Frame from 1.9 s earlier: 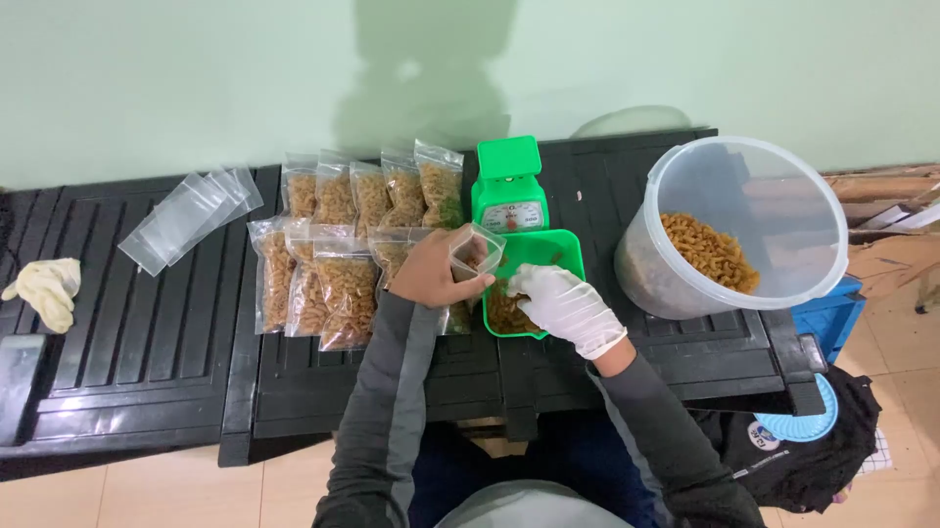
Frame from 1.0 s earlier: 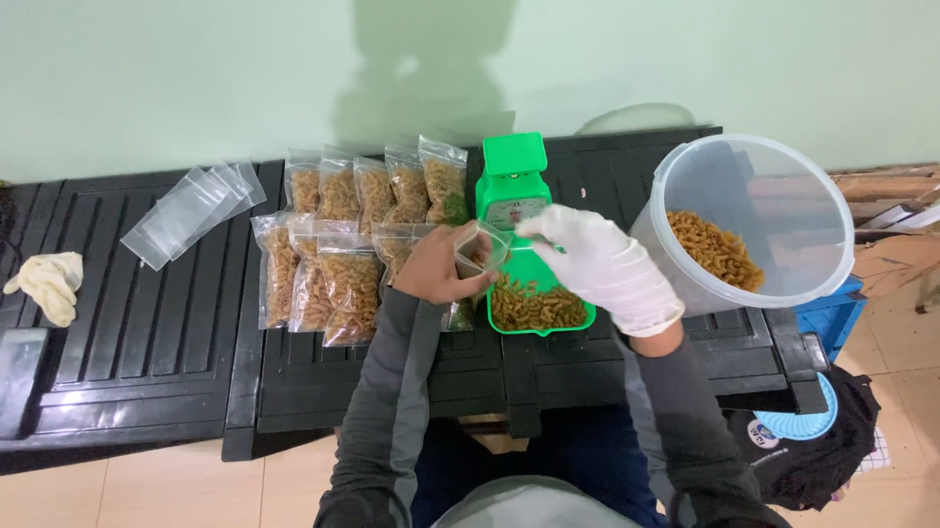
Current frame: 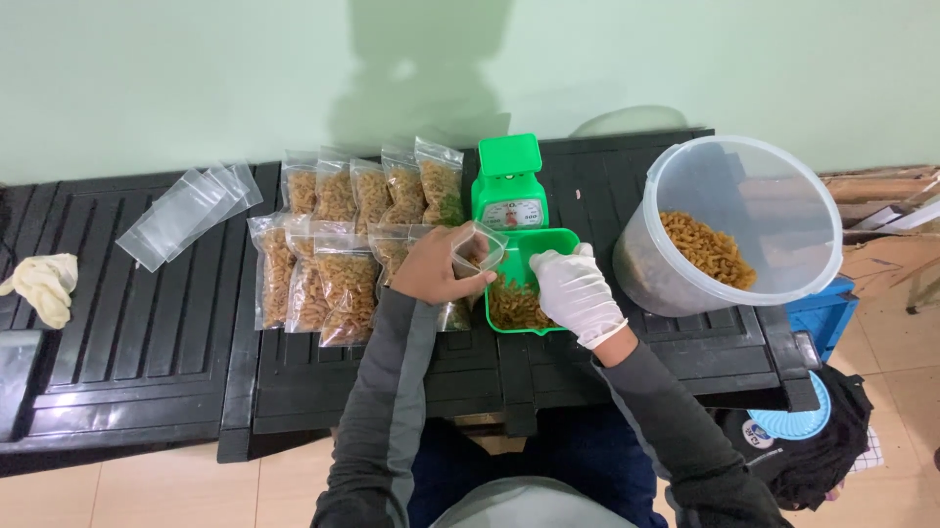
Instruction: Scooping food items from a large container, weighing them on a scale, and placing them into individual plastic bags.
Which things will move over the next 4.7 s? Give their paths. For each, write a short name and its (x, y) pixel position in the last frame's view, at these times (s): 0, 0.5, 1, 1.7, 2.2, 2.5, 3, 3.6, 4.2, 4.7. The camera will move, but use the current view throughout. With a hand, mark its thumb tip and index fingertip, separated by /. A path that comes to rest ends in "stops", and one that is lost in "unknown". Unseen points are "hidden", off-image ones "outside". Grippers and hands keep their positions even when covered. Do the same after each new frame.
left hand: (494, 277)/(486, 253) (492, 277)/(489, 252) (489, 280)/(486, 236) (494, 275)/(486, 253) (484, 276)/(483, 238) (494, 281)/(487, 243) (493, 279)/(488, 255) (493, 282)/(488, 226) (494, 279)/(489, 249) (487, 277)/(482, 243)
right hand: (551, 285)/(539, 270) (528, 274)/(528, 264) (500, 254)/(501, 236) (526, 265)/(522, 254) (501, 240)/(497, 237) (549, 304)/(547, 295) (528, 299)/(527, 284) (479, 246)/(479, 233) (546, 312)/(541, 301) (525, 261)/(524, 254)

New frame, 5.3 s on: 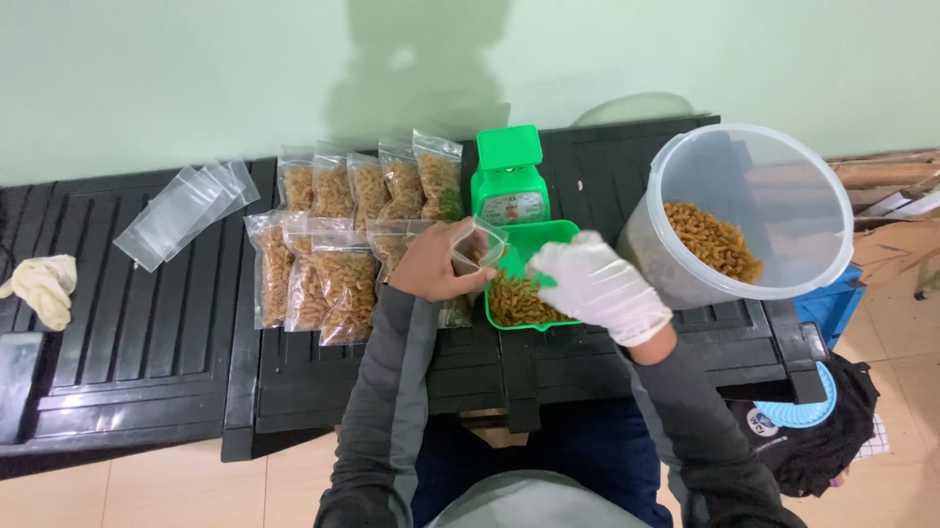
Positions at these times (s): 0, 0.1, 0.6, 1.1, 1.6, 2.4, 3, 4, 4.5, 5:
right hand: (535, 295)/(533, 273) (531, 316)/(517, 284) (527, 288)/(526, 280) (477, 237)/(464, 224) (526, 305)/(526, 286) (500, 238)/(495, 234) (500, 320)/(496, 293) (517, 251)/(516, 241) (506, 304)/(507, 291) (516, 242)/(507, 235)

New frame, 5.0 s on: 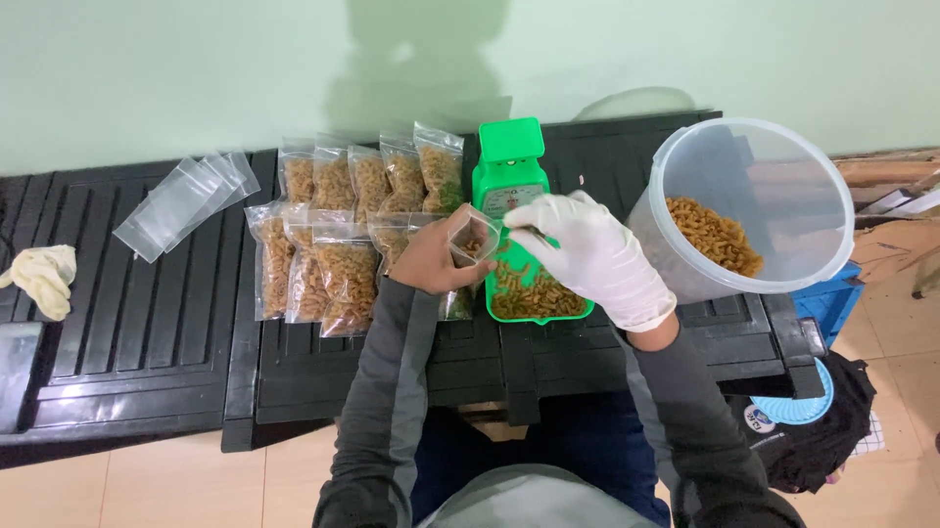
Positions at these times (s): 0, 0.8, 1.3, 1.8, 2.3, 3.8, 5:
right hand: (519, 236)/(509, 228) (513, 294)/(513, 286) (516, 240)/(510, 237) (536, 282)/(532, 261) (532, 293)/(535, 280) (532, 287)/(534, 273) (537, 306)/(530, 285)

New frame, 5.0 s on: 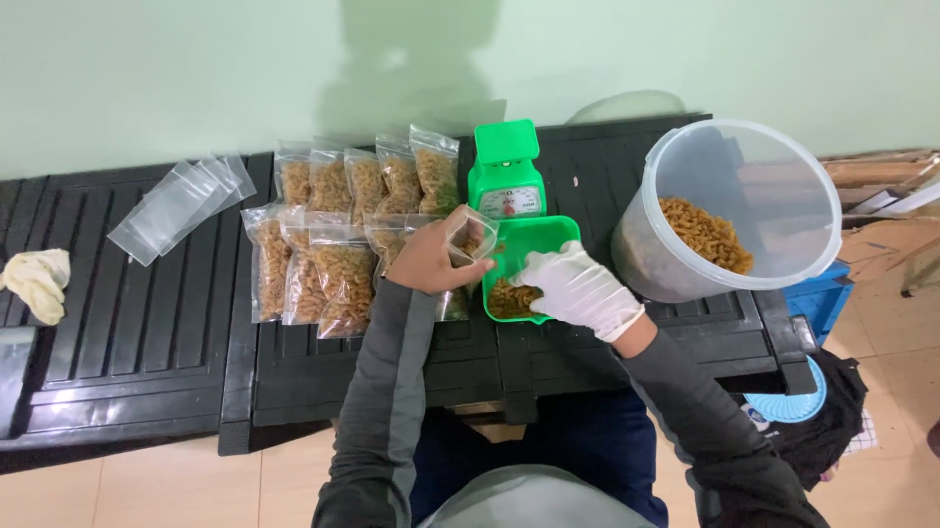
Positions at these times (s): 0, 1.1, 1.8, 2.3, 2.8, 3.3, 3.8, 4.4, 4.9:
left hand: (490, 273)/(486, 222) (489, 266)/(486, 233) (489, 267)/(482, 234) (486, 268)/(474, 211) (490, 266)/(484, 233) (491, 268)/(484, 239) (489, 264)/(475, 204) (492, 267)/(484, 237) (492, 264)/(484, 237)
right hand: (534, 305)/(527, 285) (514, 248)/(517, 240) (529, 289)/(532, 287) (476, 229)/(477, 226) (554, 301)/(546, 274) (544, 293)/(549, 284) (474, 232)/(466, 227) (569, 302)/(545, 273) (537, 280)/(532, 270)

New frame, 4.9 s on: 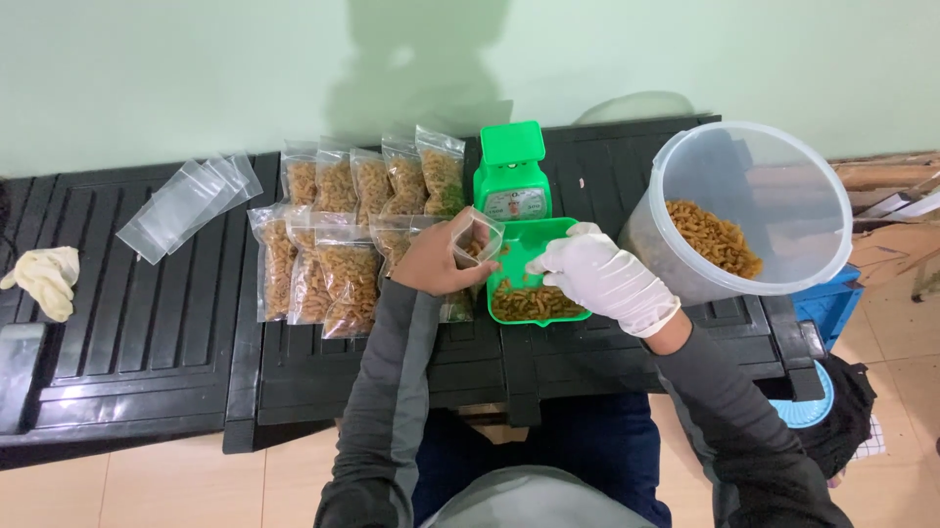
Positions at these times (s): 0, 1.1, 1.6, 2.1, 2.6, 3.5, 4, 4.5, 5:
left hand: (497, 267)/(489, 240) (496, 269)/(489, 240) (497, 267)/(491, 236) (490, 271)/(478, 210) (497, 272)/(489, 242) (497, 267)/(486, 204) (496, 271)/(490, 237) (494, 266)/(489, 239) (491, 267)/(485, 208)
right hand: (542, 283)/(537, 273) (521, 309)/(514, 283) (539, 267)/(533, 268) (478, 237)/(475, 236) (521, 311)/(513, 286) (485, 234)/(480, 222) (503, 313)/(513, 294) (528, 272)/(524, 268) (468, 240)/(472, 229)

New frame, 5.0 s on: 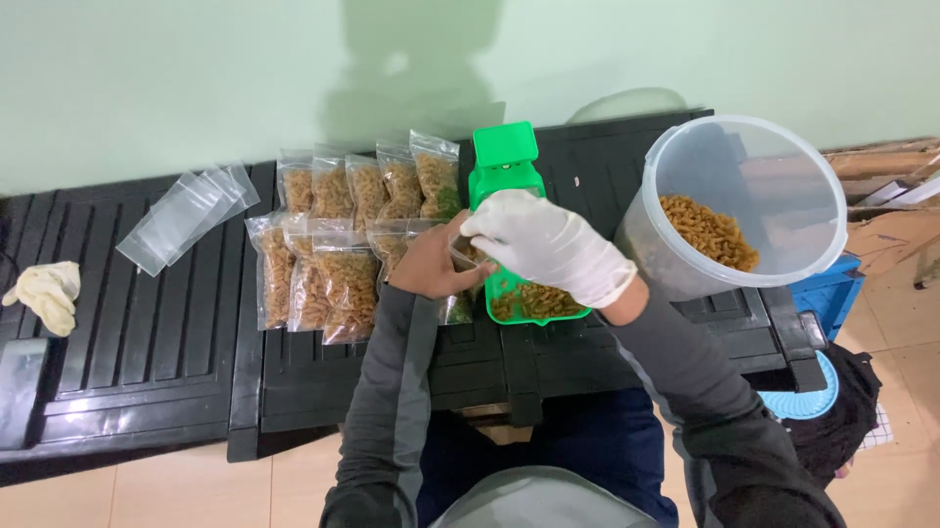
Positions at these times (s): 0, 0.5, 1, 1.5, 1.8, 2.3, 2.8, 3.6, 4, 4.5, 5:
left hand: (489, 267)/(481, 209) (495, 272)/(490, 241) (490, 277)/(480, 216) (496, 278)/(477, 204) (491, 277)/(488, 235) (493, 272)/(486, 238) (495, 269)/(485, 207) (493, 274)/(488, 228) (495, 273)/(487, 242) (491, 277)/(486, 220) (496, 274)/(487, 245)
right hand: (464, 241)/(468, 231) (538, 269)/(536, 253) (538, 283)/(541, 272) (473, 235)/(472, 226) (543, 307)/(529, 280) (539, 286)/(538, 281) (472, 236)/(466, 228) (516, 298)/(518, 283) (523, 275)/(525, 265) (483, 240)/(483, 232) (552, 304)/(544, 286)

